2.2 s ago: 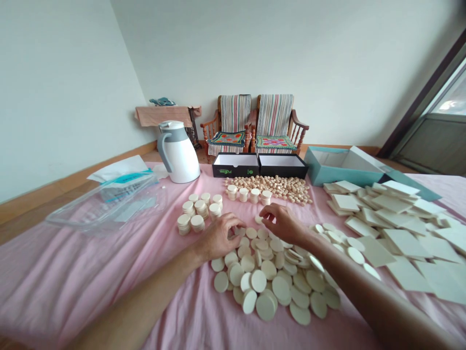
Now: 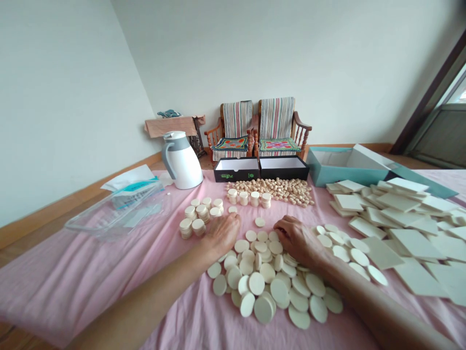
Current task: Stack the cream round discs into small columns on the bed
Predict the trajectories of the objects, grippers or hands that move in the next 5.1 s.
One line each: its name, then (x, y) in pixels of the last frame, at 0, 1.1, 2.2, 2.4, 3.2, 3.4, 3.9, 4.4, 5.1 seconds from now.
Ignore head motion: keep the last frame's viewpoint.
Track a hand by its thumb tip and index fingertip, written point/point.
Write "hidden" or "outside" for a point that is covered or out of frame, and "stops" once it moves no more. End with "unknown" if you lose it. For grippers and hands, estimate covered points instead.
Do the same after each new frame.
cream round disc: (260, 222) (251, 219) (229, 208) (229, 208) hidden hidden hidden hidden hidden
cream round disc: hidden (222, 231) (221, 234) (235, 229) (228, 207) (228, 207) (228, 207) hidden hidden
cream round disc: (250, 235) (250, 235) (250, 235) (250, 235) (250, 235) (250, 235) (247, 233) (231, 207) (228, 206)
left hand: (233, 224)/(234, 230) (212, 239)/(219, 245) (206, 234)/(212, 241) stops
right hand: (280, 230)/(275, 234) (254, 220)/(249, 218) (230, 238)/(220, 237) (239, 235)/(230, 232) (233, 210)/(228, 204) (241, 211)/(233, 210) (255, 238)/(245, 234) (234, 209)/(231, 205) (235, 224)/(224, 221)

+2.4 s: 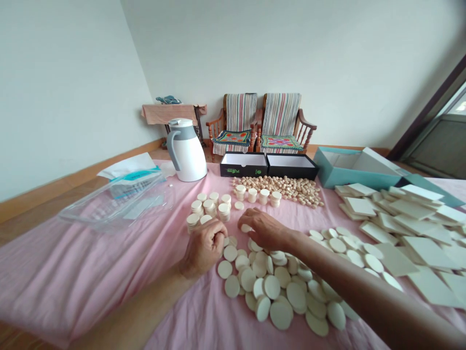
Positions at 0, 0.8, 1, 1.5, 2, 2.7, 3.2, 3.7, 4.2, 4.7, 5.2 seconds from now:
cream round disc: (247, 227) (237, 204) (239, 204) (239, 204) hidden hidden hidden hidden hidden hidden hidden
cream round disc: (261, 234) (261, 234) (261, 234) (258, 232) (240, 203) (239, 202) (239, 202) (239, 202) hidden hidden hidden
cream round disc: hidden hidden hidden hidden hidden hidden (272, 236) (262, 230) (247, 206) (238, 201) (238, 201)
right hand: (249, 233)/(239, 230) (242, 206)/(237, 201) (251, 209)/(243, 207) (266, 237)/(256, 233) (243, 206)/(239, 201) (244, 222)/(231, 217) (263, 223)/(253, 221) (272, 236)/(258, 229) (251, 211)/(247, 206) (247, 204)/(240, 199) (262, 245)/(251, 244)

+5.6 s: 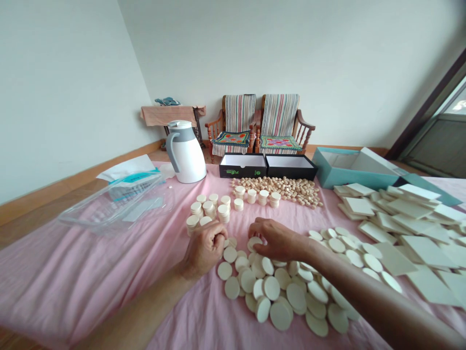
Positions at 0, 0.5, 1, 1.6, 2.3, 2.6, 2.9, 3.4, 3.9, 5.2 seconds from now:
cream round disc: (256, 242) (259, 232) (239, 201) (238, 201) (238, 201) (238, 201) hidden hidden hidden hidden
cream round disc: (254, 246) (254, 246) (254, 246) (254, 246) (255, 233) (250, 218) (239, 199) (239, 199) (239, 199) hidden
cream round disc: (232, 242) (232, 242) (232, 242) (232, 242) (232, 242) (232, 242) (232, 242) (232, 242) (242, 233) (238, 198)
right hand: (260, 246)/(252, 241) (272, 235)/(253, 232) (243, 204)/(243, 200) (255, 240)/(250, 235) (260, 238)/(254, 230) (254, 222)/(249, 217) (244, 202)/(237, 196) (245, 231)/(238, 229) (243, 239)/(246, 233) (249, 200)/(244, 198)

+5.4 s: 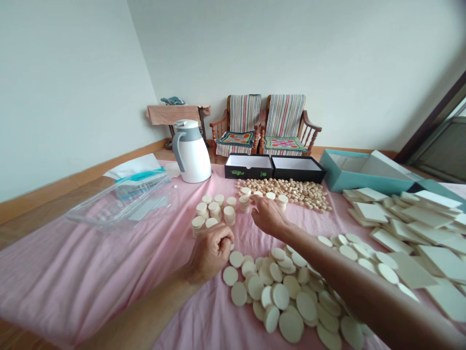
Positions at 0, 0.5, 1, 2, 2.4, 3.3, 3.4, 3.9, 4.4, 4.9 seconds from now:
left hand: (224, 238)/(231, 247) (223, 238)/(231, 247) (223, 238)/(231, 247) (218, 256)/(235, 242) (232, 256)/(246, 243) (280, 244)/(289, 233) (279, 257)/(279, 228) (299, 341)/(288, 260) (321, 281)/(313, 238) (279, 239)/(283, 232)
right hand: (257, 210)/(250, 201) (253, 207)/(248, 199) (243, 203)/(241, 198) (304, 233)/(296, 229) (316, 226)/(308, 223) stops

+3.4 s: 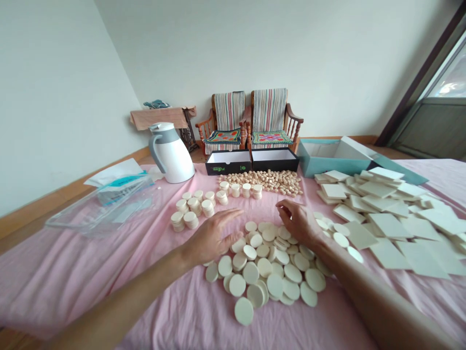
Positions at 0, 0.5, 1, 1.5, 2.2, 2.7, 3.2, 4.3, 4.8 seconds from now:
cream round disc: hidden hidden hidden (246, 226) (235, 213) (235, 214) (233, 202) stops
cream round disc: hidden hidden hidden hidden hidden hidden hidden (249, 218) (240, 205)
left hand: (243, 238)/(246, 214) (256, 303)/(252, 240) (278, 253)/(274, 219) (248, 224)/(253, 218) (227, 220)/(237, 224) (217, 227)/(224, 234) stops
right hand: (281, 210)/(276, 208) (280, 211)/(275, 210) (281, 210)/(276, 211) (280, 210)/(276, 211) (281, 210)/(274, 210) (242, 218)/(236, 214) (236, 203)/(233, 200) (247, 222)/(251, 215) (244, 210)/(237, 205)

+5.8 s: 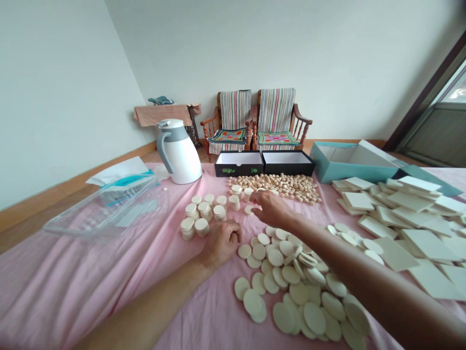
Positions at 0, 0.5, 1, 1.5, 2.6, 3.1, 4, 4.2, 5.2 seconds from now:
cream round disc: (270, 230) (267, 230) (248, 209) (247, 208) (247, 208) hidden hidden hidden hidden
cream round disc: (264, 238) (264, 238) (264, 238) (264, 238) (256, 229) (248, 207) (247, 207) (247, 207) hidden
cream round disc: hidden hidden hidden hidden hidden (272, 233) (264, 224) (264, 224) (245, 206)
right hand: (255, 210)/(252, 206) (269, 231)/(266, 226) (254, 212)/(248, 207) (255, 211)/(248, 204) (265, 232)/(252, 227) (250, 211)/(251, 208) (269, 228)/(263, 224) (266, 228)/(262, 223) (243, 209)/(248, 205)

